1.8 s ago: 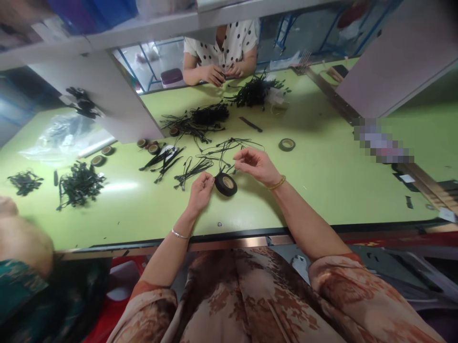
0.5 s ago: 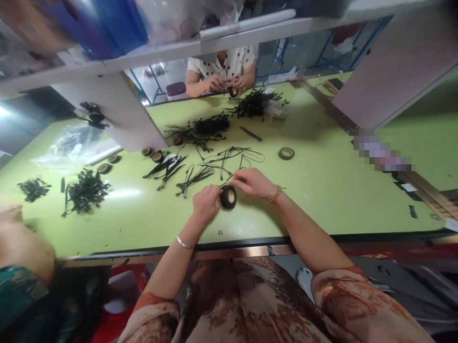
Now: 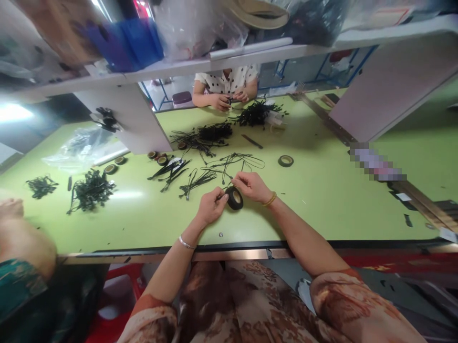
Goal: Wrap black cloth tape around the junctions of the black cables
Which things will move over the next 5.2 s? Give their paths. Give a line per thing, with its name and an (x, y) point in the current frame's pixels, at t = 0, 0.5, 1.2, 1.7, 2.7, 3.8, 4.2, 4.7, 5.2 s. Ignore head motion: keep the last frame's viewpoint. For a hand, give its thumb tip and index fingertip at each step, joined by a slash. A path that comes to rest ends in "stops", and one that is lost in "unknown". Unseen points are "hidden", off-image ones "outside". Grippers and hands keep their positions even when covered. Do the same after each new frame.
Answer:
large black cloth tape roll: (234, 198) (228, 193) (229, 183) (232, 184) (229, 192) (225, 191) (226, 193) (226, 185) (230, 183)
thin black cable: (228, 188) (223, 194) (226, 196) (219, 195) (224, 194) (216, 190) (216, 189) (222, 195) (226, 198)
left hand: (227, 196)/(222, 201) (225, 198)/(222, 204) (226, 197)/(225, 198) (223, 189)/(220, 192) (227, 198)/(226, 200) (219, 189)/(218, 193) (218, 188)/(214, 195) (225, 196)/(220, 202) (228, 198)/(222, 204)
right hand: (230, 181)/(240, 187) (232, 171)/(223, 184) (229, 188)/(230, 172) (237, 188)/(235, 174) (226, 177)/(224, 182) (228, 191)/(232, 184) (224, 187)/(227, 187) (223, 184)/(225, 178) (230, 179)/(237, 171)

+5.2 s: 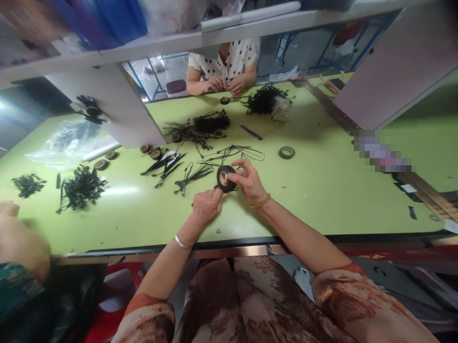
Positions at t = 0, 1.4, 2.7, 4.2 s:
thin black cable: (223, 193) (210, 184) hidden (214, 187)
left hand: (225, 194)/(219, 200) (210, 184)/(210, 189) unknown
right hand: (226, 174)/(234, 165) (225, 195)/(218, 178) (223, 185)/(223, 167) (224, 183)/(228, 166)

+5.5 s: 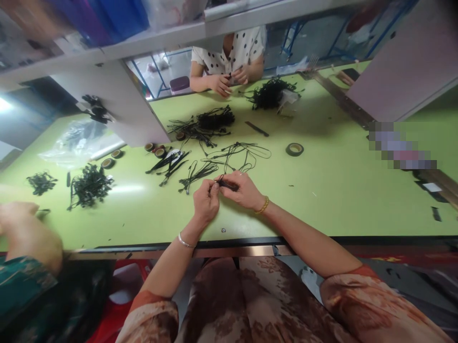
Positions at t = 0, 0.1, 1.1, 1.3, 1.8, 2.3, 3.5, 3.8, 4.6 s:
large black cloth tape roll: (229, 185) (229, 185) (230, 177) (229, 176) (229, 177) (229, 183) (231, 183) (231, 183) (230, 179)
thin black cable: (217, 183) (217, 183) (229, 192) (229, 191) (218, 187) (214, 181) (221, 183) (220, 184) (227, 193)
left hand: (217, 185)/(216, 189) (216, 183)/(216, 190) (229, 194)/(227, 196) (228, 193)/(226, 198) (220, 187)/(219, 197) (214, 184)/(215, 186) (219, 185)/(222, 187) (219, 186)/(220, 191) (230, 196)/(229, 198)
right hand: (221, 188)/(215, 182) (220, 188)/(214, 181) (227, 177)/(231, 165) (228, 178)/(233, 164) (233, 180)/(236, 165) (226, 188)/(223, 180) (224, 188)/(220, 186) (223, 187)/(220, 187) (226, 178)/(227, 170)

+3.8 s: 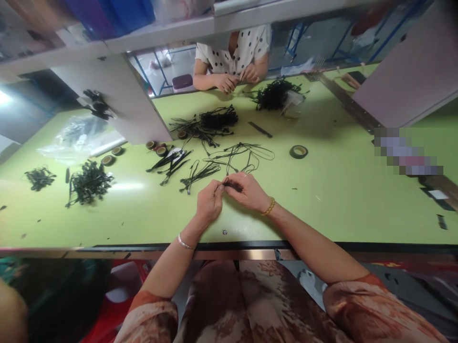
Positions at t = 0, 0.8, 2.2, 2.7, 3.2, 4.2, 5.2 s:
thin black cable: (223, 185) (229, 194) (216, 184) (220, 187) stops
left hand: (222, 187)/(223, 193) (233, 197)/(232, 199) (216, 186)/(216, 183) (223, 190)/(222, 187) (220, 187)/(220, 189) (220, 185)/(221, 193) (220, 187)/(218, 196)
right hand: (226, 188)/(222, 188) (229, 180)/(230, 171) (230, 186)/(223, 181) (229, 188)/(223, 185) (226, 191)/(218, 187) (224, 189)/(222, 189) (225, 191)/(221, 191)

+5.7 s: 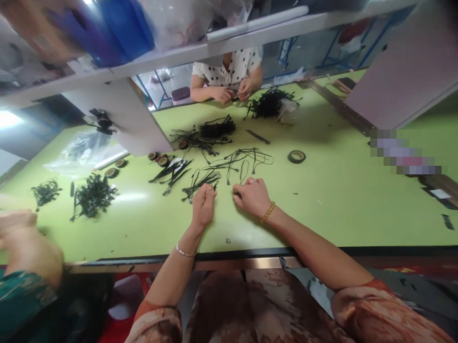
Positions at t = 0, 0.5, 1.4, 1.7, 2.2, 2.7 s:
thin black cable: (214, 188) (226, 193) (228, 189) (227, 193) (225, 197) (228, 188)
left hand: (212, 185)/(213, 198) (225, 190)/(225, 202) (224, 195)/(225, 199) (225, 195)/(225, 203) (226, 194)/(226, 204) (221, 195)/(222, 199)
right hand: (233, 195)/(235, 195) (228, 190)/(231, 193) (232, 179)/(235, 186) (226, 191)/(229, 195) (226, 194)/(226, 195) (236, 182)/(241, 187)

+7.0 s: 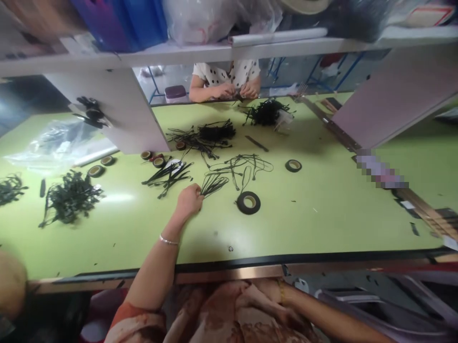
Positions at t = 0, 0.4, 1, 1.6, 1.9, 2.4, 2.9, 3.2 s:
large black cloth tape roll: (248, 203) (248, 202) (229, 201) (232, 198) (232, 198) (228, 197) (221, 193) (222, 192)
thin black cable: (213, 189) (213, 189) (208, 188) (220, 183) (222, 183) (206, 186) (210, 193) (210, 195)
left hand: (201, 197)/(202, 191) (198, 192)/(199, 190) (207, 190)/(208, 187) (212, 197)/(211, 195) (218, 192)/(213, 195) (206, 187)/(206, 185) (211, 192)/(210, 189) (211, 194)/(209, 191)

